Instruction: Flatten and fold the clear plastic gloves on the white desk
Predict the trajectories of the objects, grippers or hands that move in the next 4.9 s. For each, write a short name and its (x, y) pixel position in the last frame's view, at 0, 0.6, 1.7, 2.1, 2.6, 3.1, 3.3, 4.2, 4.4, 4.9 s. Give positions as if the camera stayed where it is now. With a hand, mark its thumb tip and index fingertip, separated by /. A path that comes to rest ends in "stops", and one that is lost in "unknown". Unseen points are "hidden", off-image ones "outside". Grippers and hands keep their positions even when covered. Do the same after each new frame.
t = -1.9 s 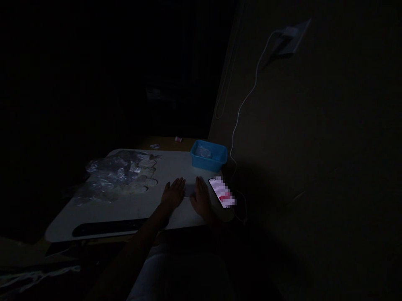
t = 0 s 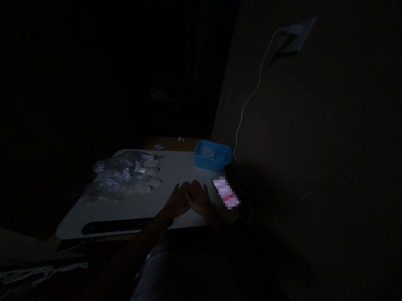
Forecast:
left hand: (190, 202)/(192, 186) (191, 201)/(190, 187) (187, 197)/(189, 185) (183, 193)/(181, 182) (185, 195)/(187, 184) (179, 187)/(181, 179) (175, 186)/(176, 178) (187, 198)/(191, 187) stops
right hand: (186, 194)/(189, 184) (188, 192)/(194, 183) (186, 194)/(189, 184) (189, 193)/(189, 185) (196, 190)/(194, 184) (195, 187)/(196, 187) (196, 182)/(196, 181) (185, 193)/(187, 184) stops

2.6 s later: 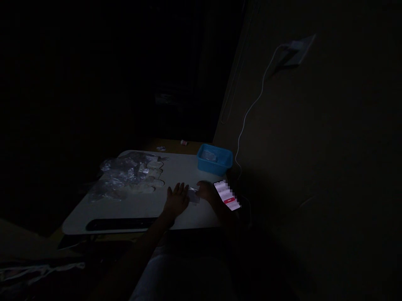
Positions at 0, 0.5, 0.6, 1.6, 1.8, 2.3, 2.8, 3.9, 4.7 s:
clear plastic glove: (193, 195) (192, 192) (190, 185) hidden hidden hidden (190, 192) stops
left hand: (187, 197)/(189, 186) (182, 189)/(184, 181) (178, 188)/(178, 179) (189, 200)/(193, 189) (189, 199)/(193, 189) (188, 198)/(190, 188) (184, 196)/(185, 186) stops
right hand: (198, 193)/(196, 187) (197, 190)/(198, 190) (198, 184)/(198, 184) (187, 195)/(190, 186) (187, 195)/(190, 186) (187, 195)/(190, 186) (191, 197)/(194, 182) (196, 191)/(194, 193) (192, 194)/(192, 196)

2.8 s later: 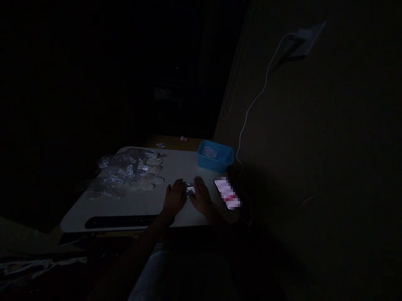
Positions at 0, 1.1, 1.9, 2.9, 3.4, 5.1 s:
clear plastic glove: (190, 189) (190, 191) (191, 192) (192, 184) (211, 158) (208, 155)
left hand: (183, 193)/(185, 184) (183, 192)/(185, 184) (185, 191)/(184, 183) (178, 184)/(182, 182) unknown
right hand: (191, 194)/(194, 179) (196, 189)/(194, 190) (192, 191)/(192, 193) (196, 185)/(196, 186) (216, 159)/(218, 161) unknown

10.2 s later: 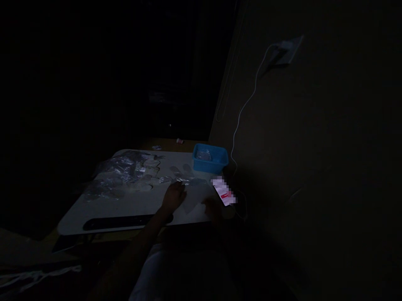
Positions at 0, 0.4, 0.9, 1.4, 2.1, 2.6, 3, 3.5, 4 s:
left hand: (186, 191)/(187, 186) (181, 197)/(185, 190) (185, 199)/(188, 191) (186, 200)/(188, 193) (185, 198)/(188, 188) stops
right hand: (205, 199)/(201, 203) (203, 194)/(197, 188) (201, 194)/(198, 189) (201, 193)/(199, 192) (200, 194)/(197, 191) (199, 197)/(193, 190) (197, 198)/(192, 191) (196, 199)/(193, 198) (194, 199)/(190, 193)

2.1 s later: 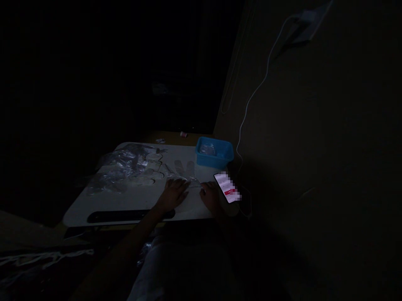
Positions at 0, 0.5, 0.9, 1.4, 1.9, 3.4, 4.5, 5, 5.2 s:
right hand: (203, 190)/(200, 186) (201, 193)/(195, 186) (200, 194)/(194, 187) (199, 194)/(196, 194) (197, 195)/(193, 188) (195, 193)/(193, 188) (196, 194)/(193, 192) stops

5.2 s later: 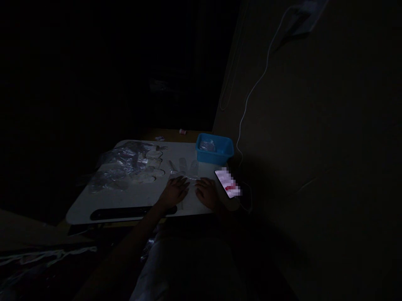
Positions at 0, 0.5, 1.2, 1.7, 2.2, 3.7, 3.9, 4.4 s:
left hand: (187, 190)/(191, 184) (187, 190)/(191, 184) (187, 190)/(191, 183) (187, 190)/(190, 184) (187, 190)/(190, 183) (185, 189)/(187, 178) (166, 179)/(170, 173) (171, 182)/(168, 180)
right hand: (197, 192)/(193, 188) (198, 191)/(194, 188) (198, 191)/(193, 186) (198, 191)/(194, 187) (198, 191)/(193, 186) (201, 191)/(198, 186) (201, 191)/(197, 186) (194, 181)/(191, 179)

